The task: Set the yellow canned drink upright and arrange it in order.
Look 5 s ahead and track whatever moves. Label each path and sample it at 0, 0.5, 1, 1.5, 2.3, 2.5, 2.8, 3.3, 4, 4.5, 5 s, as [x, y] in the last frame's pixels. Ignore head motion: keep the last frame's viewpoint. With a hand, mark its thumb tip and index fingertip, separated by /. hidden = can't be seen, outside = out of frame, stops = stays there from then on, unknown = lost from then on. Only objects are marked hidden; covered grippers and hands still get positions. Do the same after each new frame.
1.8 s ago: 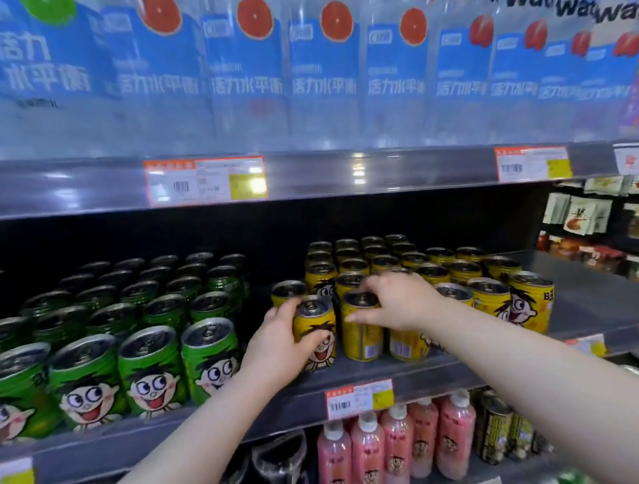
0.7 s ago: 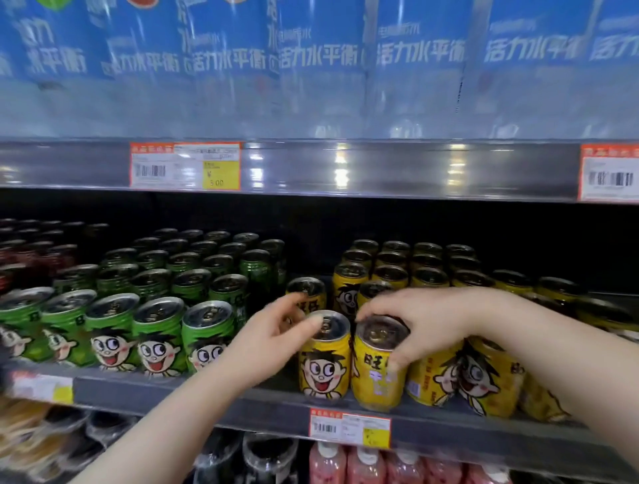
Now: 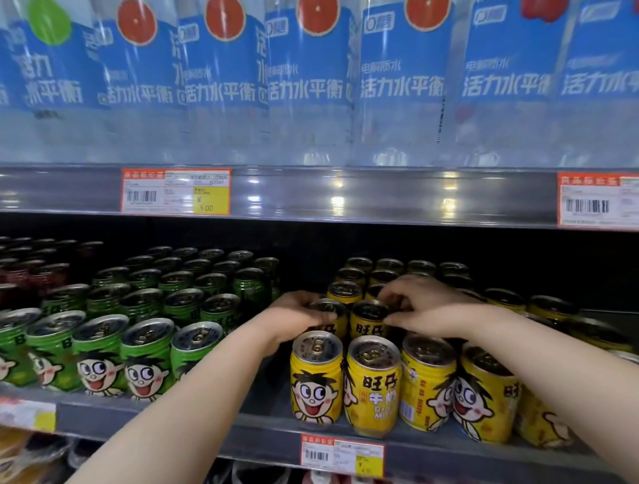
yellow cartoon-face drink can: [316, 377] [316, 377] [315, 377] [317, 374] [334, 368] stops
yellow cartoon-face drink can: [372, 385] [372, 385] [371, 385] [371, 386] [381, 384] [381, 384] [386, 384] [400, 388] stops
yellow cartoon-face drink can: [427, 382] [427, 382] [427, 382] [427, 382] [431, 379] [431, 381] [442, 390] [449, 388] [450, 394] [433, 366] [433, 366]
yellow cartoon-face drink can: [487, 394] [487, 394] [487, 394] [487, 394] [487, 394] [487, 394] [487, 394] [510, 396] [510, 411] stops
yellow cartoon-face drink can: [544, 414] [544, 414] [544, 414] [544, 414] [544, 414] [544, 414] [544, 414] [544, 414] [544, 414] [575, 400] [587, 405]
yellow cartoon-face drink can: [635, 394] [635, 394] [635, 394] [635, 394] [635, 394] [635, 394] [635, 394] [635, 394] [635, 394] outside outside
yellow drink can with black lettering: [327, 318] [341, 322] stops
yellow drink can with black lettering: [369, 319] [385, 320] hidden hidden [384, 321] stops
left hand: [336, 316]/[325, 297] [351, 322]/[341, 302] [341, 383]/[317, 324] [339, 396]/[322, 330] [401, 382]/[373, 317] [405, 395]/[381, 347] [410, 394]/[382, 352] [461, 391]/[421, 320] [503, 395]/[474, 319] [613, 401]/[553, 345] [621, 409]/[573, 336]
right hand: [377, 316]/[367, 292] [382, 332]/[370, 298] [359, 389]/[352, 336] [362, 384]/[346, 331] [424, 388]/[406, 327] [429, 385]/[407, 327] [446, 400]/[414, 339] [497, 410]/[460, 327] [572, 349]/[542, 311] [634, 422]/[575, 343] outside/[573, 347]

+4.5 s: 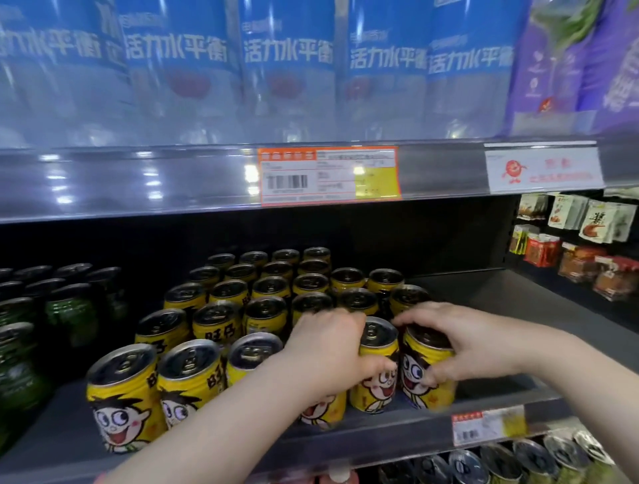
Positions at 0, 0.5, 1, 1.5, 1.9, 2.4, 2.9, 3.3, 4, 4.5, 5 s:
yellow cartoon-face drink can: [192, 382] [192, 382] [192, 382] [192, 382] [192, 382] [192, 382] [192, 382] [192, 382] [199, 399] [209, 400] [205, 380]
yellow cartoon-face drink can: [253, 361] [253, 361] [253, 361] [253, 361] [253, 361] [253, 361] [261, 385] [270, 383] [271, 388] [278, 398] [278, 398]
yellow cartoon-face drink can: [321, 397] [321, 397] [324, 385] stops
yellow cartoon-face drink can: [429, 367] [439, 364] [442, 380] [436, 364] [433, 362] [436, 360] [431, 359] [431, 359] [428, 365] stops
left hand: [397, 361]/[367, 317] [400, 367]/[380, 305] [353, 385]/[343, 306] [352, 381]/[340, 309] [349, 380]/[336, 310] [366, 367]/[337, 316] [269, 405]/[259, 317] [280, 401]/[268, 315] [206, 401]/[209, 325] [257, 402]/[222, 317] [371, 310]/[348, 283]
right hand: [415, 375]/[381, 312] [423, 379]/[376, 316] [371, 385]/[363, 324] [417, 351]/[405, 313] [413, 374]/[394, 315] [420, 378]/[398, 319] [415, 372]/[395, 316] [417, 386]/[385, 314] [285, 402]/[253, 322] [258, 365]/[259, 315] [390, 299]/[407, 298]

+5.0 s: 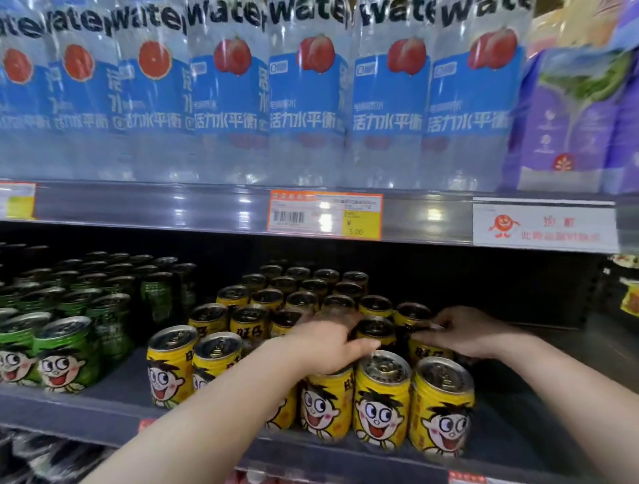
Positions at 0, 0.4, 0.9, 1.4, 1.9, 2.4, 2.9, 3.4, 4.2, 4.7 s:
yellow cartoon-face drink can: [172, 365] [172, 365] [172, 365] [172, 365] [172, 365] [172, 365] [172, 365] [165, 381] [174, 368] [164, 373]
yellow cartoon-face drink can: [218, 361] [218, 361] [218, 361] [218, 361] [218, 361] [218, 361] [218, 361] [208, 380] [221, 375] [221, 375]
yellow cartoon-face drink can: [278, 404] [278, 404] [278, 404] [278, 404] [278, 404] [278, 404] [278, 404] [270, 386] stops
yellow cartoon-face drink can: [441, 407] [441, 407] [441, 407] [441, 407] [441, 407] [441, 407] [441, 407] [441, 407] [459, 405] [450, 401]
yellow drink can with black lettering: [412, 317] [412, 317] [407, 310] [403, 304] [410, 311] [414, 317] stops
left hand: [379, 339]/[367, 310] [377, 338]/[373, 323] [350, 320]/[343, 312] [336, 341]/[323, 310] [337, 341]/[323, 312] [336, 340]/[322, 313] [275, 315]/[276, 307] [208, 399]/[228, 326] [179, 379]/[200, 322] [173, 386]/[185, 314]
right hand: [407, 333]/[429, 336] [395, 326]/[416, 324] [371, 350]/[361, 321] [367, 313]/[365, 298] [373, 314]/[367, 295] [399, 322]/[396, 303] [312, 353]/[304, 323] [270, 382]/[265, 336] [389, 445]/[395, 340] [400, 417]/[398, 334]

